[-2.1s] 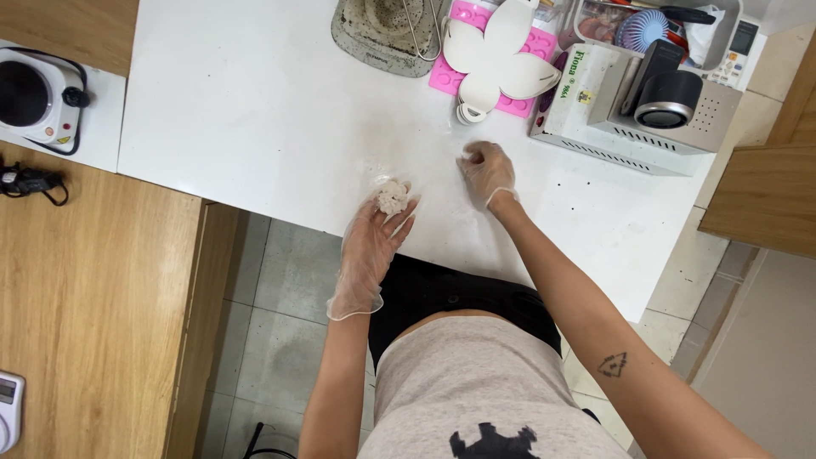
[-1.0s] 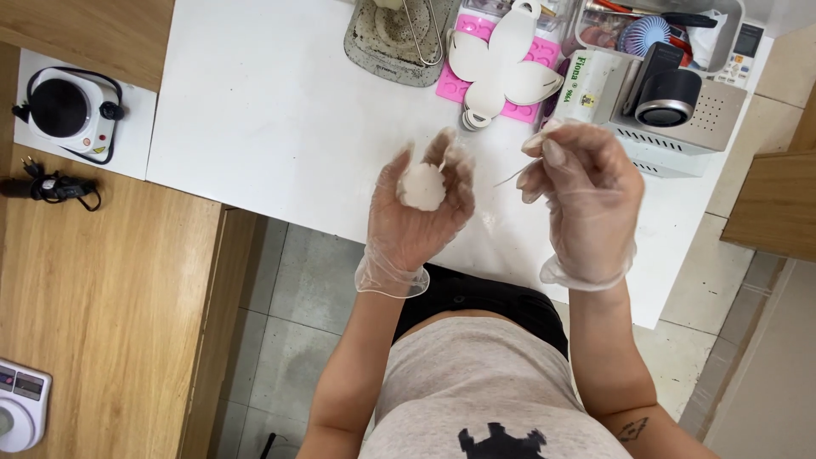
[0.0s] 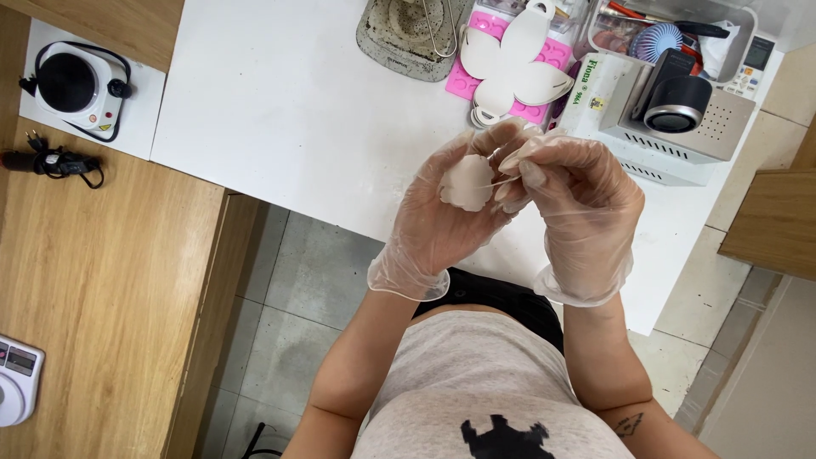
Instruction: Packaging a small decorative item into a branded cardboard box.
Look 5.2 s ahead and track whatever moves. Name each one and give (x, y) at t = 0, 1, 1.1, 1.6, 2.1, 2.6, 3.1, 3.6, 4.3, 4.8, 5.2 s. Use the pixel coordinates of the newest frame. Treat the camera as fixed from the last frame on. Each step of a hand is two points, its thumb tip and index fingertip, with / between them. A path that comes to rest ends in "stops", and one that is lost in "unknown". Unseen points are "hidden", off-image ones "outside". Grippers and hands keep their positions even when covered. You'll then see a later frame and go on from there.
white flower-shaped candle: (467, 182) (479, 163) (481, 169) (487, 168) (474, 149) (478, 166) (506, 204) (511, 187) (497, 185) (505, 169) (489, 161)
thin candle wick: (501, 182) hidden hidden hidden (491, 168) hidden hidden hidden hidden hidden hidden
left hand: (460, 139)/(511, 136) (437, 149)/(474, 125) (453, 158)/(479, 127) (496, 190)/(485, 127) (453, 155)/(477, 111) (464, 171)/(479, 123) (491, 197)/(505, 163) (492, 178)/(507, 159) (485, 195)/(490, 157) (476, 167)/(496, 154) (472, 157)/(484, 150)
right hand: (528, 170)/(534, 158) (506, 177)/(504, 164) (509, 177)/(510, 162) (511, 177)/(498, 154) (508, 179)/(511, 158) (544, 154)/(543, 133) (512, 192)/(505, 174) (510, 161)/(509, 149) (514, 174)/(507, 156) (554, 160)/(526, 157) (494, 182)/(505, 154)

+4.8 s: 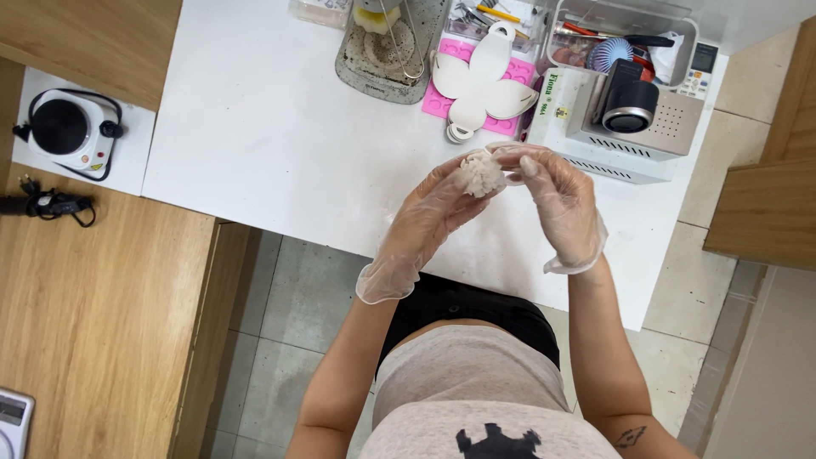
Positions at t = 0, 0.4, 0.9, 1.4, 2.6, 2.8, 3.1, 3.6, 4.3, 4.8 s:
white flower-shaped candle: (481, 173) (467, 168) (467, 163) (459, 150) (447, 158) (447, 160) (448, 162) (436, 156) stops
small printed plastic bag: (320, 9) (320, 9) (320, 9) (320, 9) (320, 9) (320, 9) outside outside (360, 80) (457, 81)
left hand: (454, 173)/(472, 161) (451, 166)/(462, 159) (452, 159)/(463, 159) (439, 142)/(457, 147) outside outside outside outside (294, 100)/(310, 97) (402, 77)/(445, 16)
right hand: (524, 161)/(499, 161) (473, 187)/(480, 159) (474, 172)/(474, 152) (464, 156)/(468, 137) (452, 170)/(457, 159) (454, 172)/(458, 161) (453, 173)/(458, 163) (445, 173)/(459, 154) (379, 99)/(383, 86) (461, 192)/(469, 159)

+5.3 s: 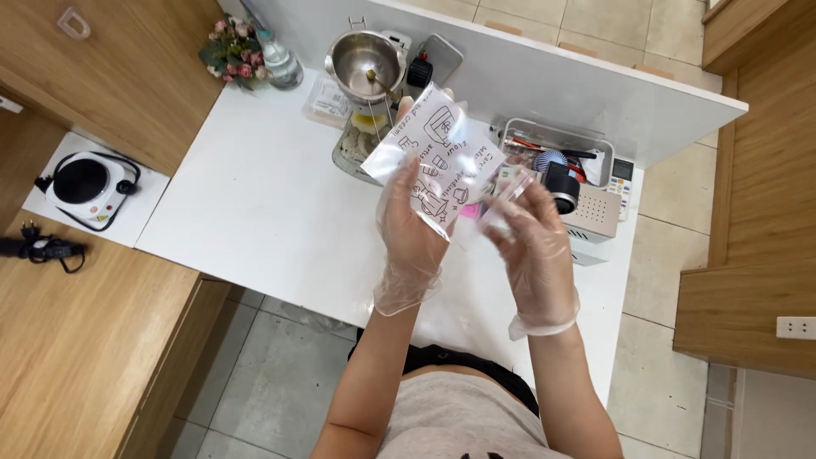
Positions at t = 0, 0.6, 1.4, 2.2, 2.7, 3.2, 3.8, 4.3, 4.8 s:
small printed plastic bag: (436, 159) (474, 151) (513, 156) (516, 181) (510, 186) (511, 179) (517, 174) (475, 207) (469, 220)
left hand: (408, 158)/(410, 101) (437, 150)/(461, 123) (505, 184)/(496, 156) (489, 187)/(497, 186) (503, 196)/(502, 194) (512, 188)/(505, 188) (528, 208)/(472, 141) (489, 210)/(469, 152) (437, 174)/(461, 166)
right hand: (514, 204)/(519, 168) (554, 207)/(531, 181) (505, 189)/(516, 155) (507, 204)/(543, 150) (518, 201)/(542, 147) (521, 200)/(537, 191) (535, 199)/(537, 178) (491, 230)/(481, 204) (470, 273)/(479, 246)

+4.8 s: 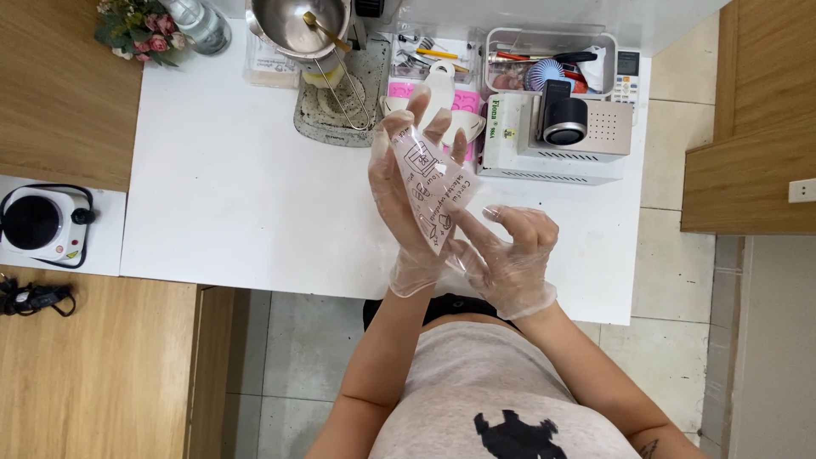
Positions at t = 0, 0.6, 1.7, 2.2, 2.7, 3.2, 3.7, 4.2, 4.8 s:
small printed plastic bag: (433, 189) (455, 192) (423, 191) (388, 171) (352, 184) (354, 184) (356, 187) (359, 190) (359, 180)
left hand: (380, 144)/(408, 127) (402, 163)/(441, 146) (404, 157)/(427, 135) (369, 150)/(389, 140) (331, 158)/(344, 152) (330, 159)/(343, 153) (332, 164)/(345, 158) (335, 167)/(347, 161) (330, 157)/(348, 151)
right hand: (449, 243)/(452, 213) (444, 265)/(453, 197) (397, 248)/(412, 181) (358, 221)/(371, 173) (411, 219)/(439, 187) (419, 192)/(434, 185) (411, 199)/(438, 183) (411, 197)/(439, 181) (392, 210)/(415, 197)

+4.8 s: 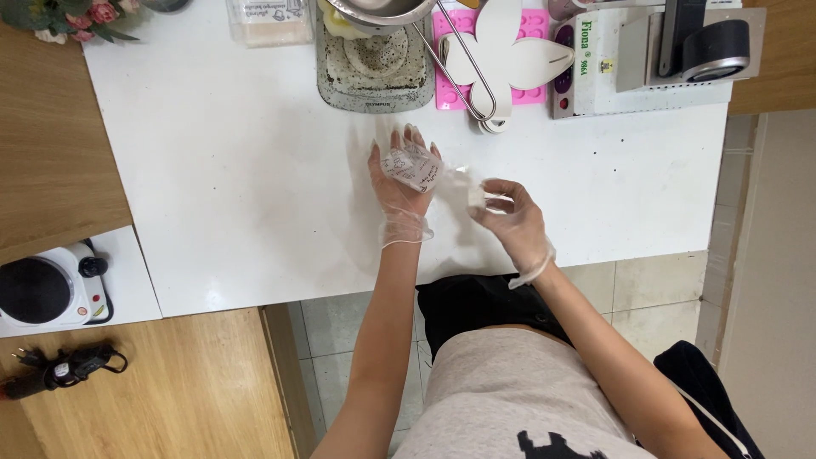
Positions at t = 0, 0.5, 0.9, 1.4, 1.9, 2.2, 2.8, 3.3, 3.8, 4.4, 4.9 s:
white flower-shaped candle: (473, 193) (468, 189) (487, 183) (476, 184) (491, 169) (502, 169) (587, 190) hidden hidden hidden hidden
small printed plastic bag: (413, 167) (431, 156) (457, 154) (469, 162) (498, 161) (512, 163) (602, 201) outside outside (800, 305) (591, 380)
left hand: (374, 144)/(393, 132) (393, 137)/(417, 113) (420, 137)/(442, 109) (430, 135)/(453, 110) (463, 137)/(488, 106) (476, 133)/(503, 103) (574, 149)/(626, 130) (759, 270)/(767, 172) outside outside/(806, 276) (578, 437)/(574, 387)
right hand: (474, 209)/(491, 184) (455, 209)/(486, 172) (469, 199)/(512, 163) (480, 202)/(526, 166) (504, 193)/(560, 163) (528, 206)/(584, 176) (642, 239)/(653, 218) outside outside outside (609, 334)/(602, 325)

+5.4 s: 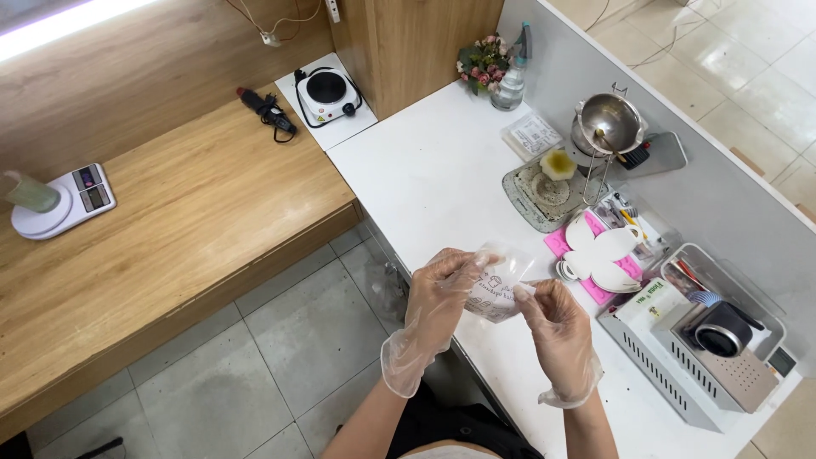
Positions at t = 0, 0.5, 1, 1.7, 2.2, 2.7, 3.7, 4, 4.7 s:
small printed plastic bag: (496, 283) (540, 291) (618, 276) (546, 308) (478, 319) (395, 298) outside outside (269, 457)
left hand: (485, 263)/(495, 261) (530, 259)/(544, 263) (601, 258)/(612, 260) (542, 289)/(551, 274) (476, 305)/(485, 292) (379, 293)/(388, 278) outside unknown
right hand: (520, 294)/(521, 300) (558, 302)/(558, 308) (673, 315)/(710, 305) (567, 304)/(569, 280) (490, 305)/(482, 290) (417, 278)/(415, 275) (354, 326)/(351, 325) (361, 315)/(355, 308) (329, 316)/(333, 315)

